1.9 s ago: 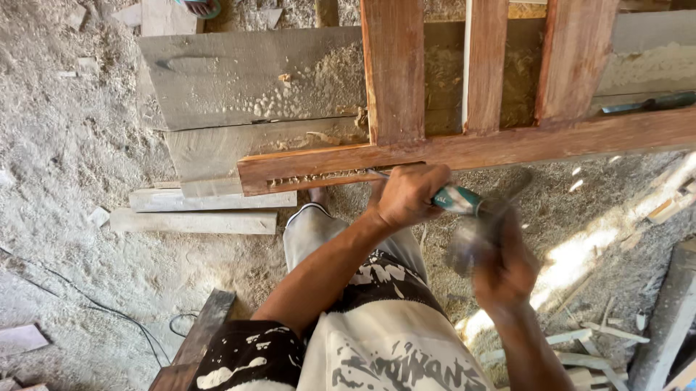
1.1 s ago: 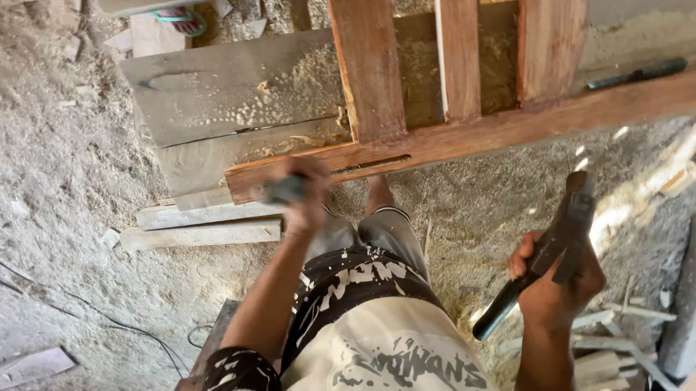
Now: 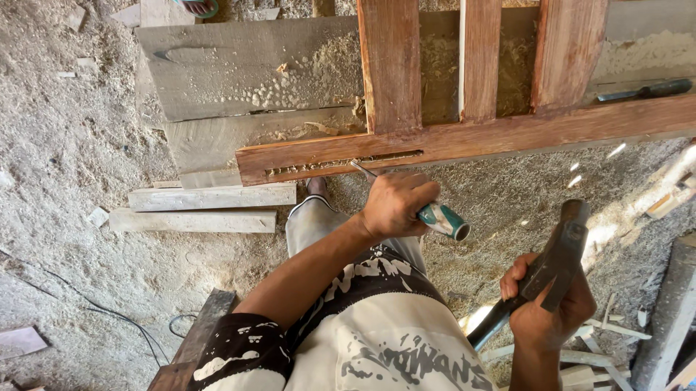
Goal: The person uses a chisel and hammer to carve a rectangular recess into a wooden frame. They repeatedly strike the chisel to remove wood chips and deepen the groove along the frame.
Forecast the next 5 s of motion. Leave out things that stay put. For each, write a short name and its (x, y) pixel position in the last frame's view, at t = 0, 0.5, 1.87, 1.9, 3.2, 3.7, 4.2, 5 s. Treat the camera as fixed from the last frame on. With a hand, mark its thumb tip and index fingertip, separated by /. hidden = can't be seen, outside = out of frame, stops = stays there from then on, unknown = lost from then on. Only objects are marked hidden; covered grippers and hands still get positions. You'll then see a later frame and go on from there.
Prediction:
chisel with green and white handle: (425, 213) (421, 198) (417, 210) (423, 212) (444, 181) (442, 184) (405, 192) (446, 213)
claw hammer with black handle: (538, 279) (569, 296) (552, 282) (554, 281) (501, 217) (534, 248) (530, 242) (544, 274)
left hand: (438, 212)/(427, 199) (432, 196)/(422, 189) (434, 212)/(420, 199) (442, 213)/(428, 201) (455, 176)/(447, 176) (446, 175)/(442, 174) (414, 186)/(413, 180) (459, 212)/(452, 200)
right hand: (549, 279)/(534, 265) (593, 300)/(571, 285) (590, 274)/(564, 254) (592, 274)/(560, 259) (513, 250)/(504, 245) (560, 235)/(542, 219) (542, 227)/(530, 224) (563, 263)/(538, 262)

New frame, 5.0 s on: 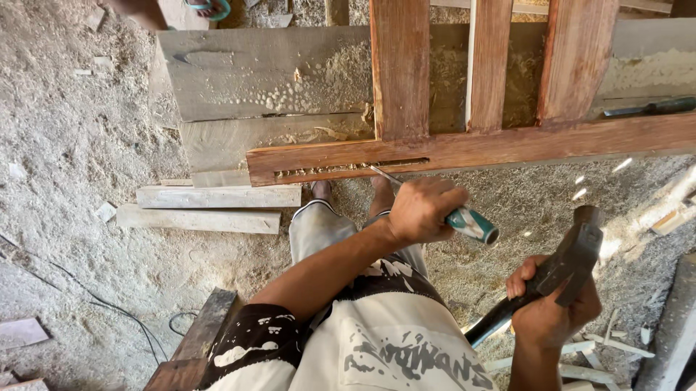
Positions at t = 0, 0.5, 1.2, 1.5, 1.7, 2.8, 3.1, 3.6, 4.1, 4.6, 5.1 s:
chisel with green and white handle: (451, 216) (450, 204) (427, 205) (418, 197) (425, 197) (420, 210) (437, 229) (420, 213) (422, 192) (431, 192) (442, 188)
claw hammer with black handle: (547, 280) (593, 295) (600, 294) (610, 324) (486, 246) (569, 281) (569, 270) (568, 279) (609, 319) (496, 231) (500, 232)
left hand: (464, 216)/(458, 204) (461, 202)/(454, 193) (444, 201)/(430, 196) (434, 197)/(425, 185) (433, 198)/(424, 186) (433, 203)/(423, 191) (449, 236)/(435, 218) (441, 210)/(425, 199) (439, 186)/(426, 181) (447, 190)/(428, 179) (450, 173)/(440, 174)
right hand: (566, 270)/(541, 269) (625, 296)/(580, 285) (653, 302)/(627, 256) (661, 331)/(624, 308) (524, 250)/(534, 225) (595, 278)/(598, 245) (600, 273)/(574, 256) (587, 284)/(582, 258) (599, 281)/(583, 263) (542, 245)/(541, 228) (526, 233)/(523, 206)

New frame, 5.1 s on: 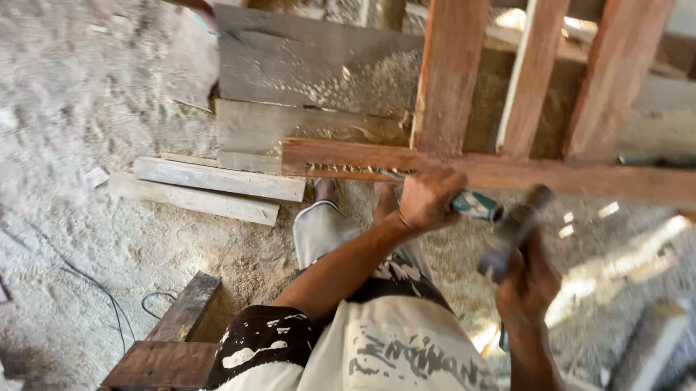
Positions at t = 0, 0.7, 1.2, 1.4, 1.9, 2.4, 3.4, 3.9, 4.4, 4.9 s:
chisel with green and white handle: (458, 201) (477, 175) (480, 262) (471, 244) (447, 221) (447, 203) (462, 188) (396, 180) (464, 213) (439, 212)
claw hammer with black handle: (513, 248) (576, 286) (559, 281) (568, 288) (552, 288) (502, 237) (554, 272) (563, 265) (572, 291) (572, 292)
left hand: (467, 188)/(459, 187) (477, 174)/(476, 161) (485, 248)/(493, 241) (479, 238)/(482, 231) (459, 224)/(452, 211) (455, 211)/(452, 196) (468, 184)/(464, 179) (419, 194)/(415, 156) (468, 207)/(465, 197) (449, 212)/(442, 199)
right hand: (539, 250)/(536, 225) (609, 254)/(593, 261) (587, 254)/(570, 255) (597, 268)/(585, 264) (579, 274)/(550, 278) (506, 258)/(515, 232) (586, 256)/(560, 256) (602, 246)/(577, 249) (608, 280)/(603, 256) (609, 281)/(605, 258)

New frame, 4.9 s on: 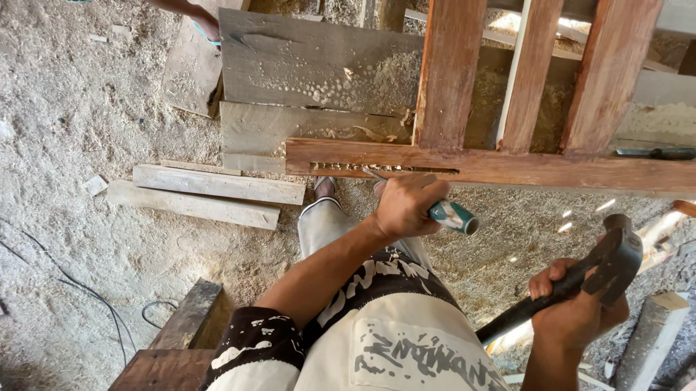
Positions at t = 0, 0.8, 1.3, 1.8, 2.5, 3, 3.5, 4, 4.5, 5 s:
chisel with green and white handle: (435, 210) (433, 196) (432, 196) (455, 181) (302, 168) (305, 166) (445, 237) (416, 210) (409, 208) (423, 197)
claw hammer with black handle: (568, 285) (559, 289) (603, 306) (535, 263) (539, 277) (548, 275) (532, 284) (527, 286) (550, 299) (570, 282)
left hand: (445, 209)/(439, 196) (437, 196)/(433, 188) (438, 193)/(432, 186) (461, 172)/(456, 167) (336, 159)/(329, 164) (335, 157)/(332, 155) (457, 230)/(455, 219) (428, 209)/(421, 197) (422, 205)/(415, 195) (431, 197)/(426, 186)
right hand: (602, 271)/(598, 249) (548, 305)/(548, 275) (571, 277)/(570, 243) (565, 239)/(540, 246) (569, 254)/(546, 260) (580, 253)/(553, 261) (559, 258)/(533, 265) (540, 268)/(526, 263) (550, 276)/(543, 269) (556, 275)/(552, 249)

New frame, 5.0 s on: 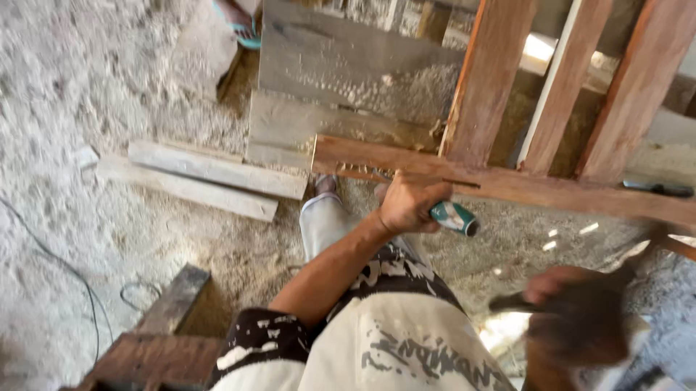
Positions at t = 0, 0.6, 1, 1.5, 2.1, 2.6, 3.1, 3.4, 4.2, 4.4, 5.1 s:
chisel with green and white handle: (437, 210) (443, 208) (464, 194) (386, 190) (337, 149) (274, 190) (259, 179) (267, 157) (265, 153) (265, 151) (249, 144)
claw hammer with black handle: (571, 306) (488, 247) (543, 283) (549, 279) (537, 260) (552, 210) (467, 172) (311, 178) (250, 126) (123, 184) (383, 136)
left hand: (444, 210)/(443, 199) (447, 204)/(446, 197) (469, 187)/(462, 184) (413, 185)/(410, 183) (368, 154)/(364, 145) (291, 160)/(292, 172) (263, 152)/(271, 165) (273, 138)/(282, 151) (271, 143)/(280, 150) (277, 136)/(285, 149) (262, 124)/(263, 136)
right hand: (559, 298)/(555, 273) (530, 259)/(524, 245) (578, 265)/(556, 268) (588, 256)/(556, 263) (570, 234)/(552, 232) (559, 192)/(549, 178) (454, 183)/(437, 167) (303, 188)/(272, 166) (192, 212)/(194, 182) (98, 227)/(108, 196) (269, 93)/(271, 100)

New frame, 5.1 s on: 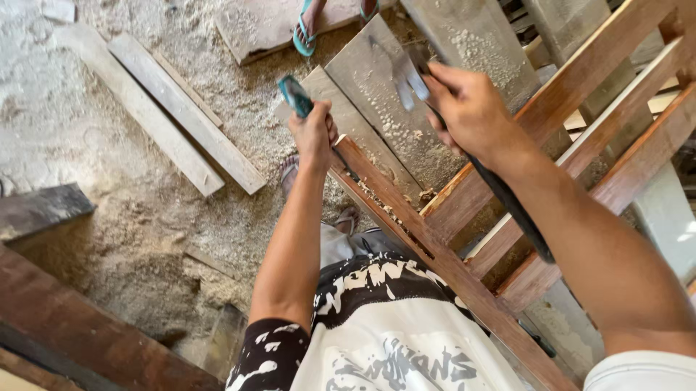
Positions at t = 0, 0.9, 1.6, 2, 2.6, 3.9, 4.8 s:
chisel with green and white handle: (304, 110) (260, 128) (367, 182) (379, 172) (385, 179) (381, 232) (310, 285)
claw hammer with black handle: (478, 165) (503, 236) (481, 279) (478, 285) (473, 286) (476, 278) (471, 219)
left hand: (328, 103)/(322, 113) (288, 124)/(281, 132) (369, 189)/(366, 178) (385, 185)/(375, 171) (390, 188)/(383, 178) (364, 216)/(401, 201) (323, 287)/(303, 284)
right hand: (424, 83)/(410, 89) (491, 195)/(480, 172) (473, 270)/(475, 260) (472, 278)/(476, 266) (467, 278)/(472, 267) (472, 272)/(476, 262) (458, 222)/(463, 211)

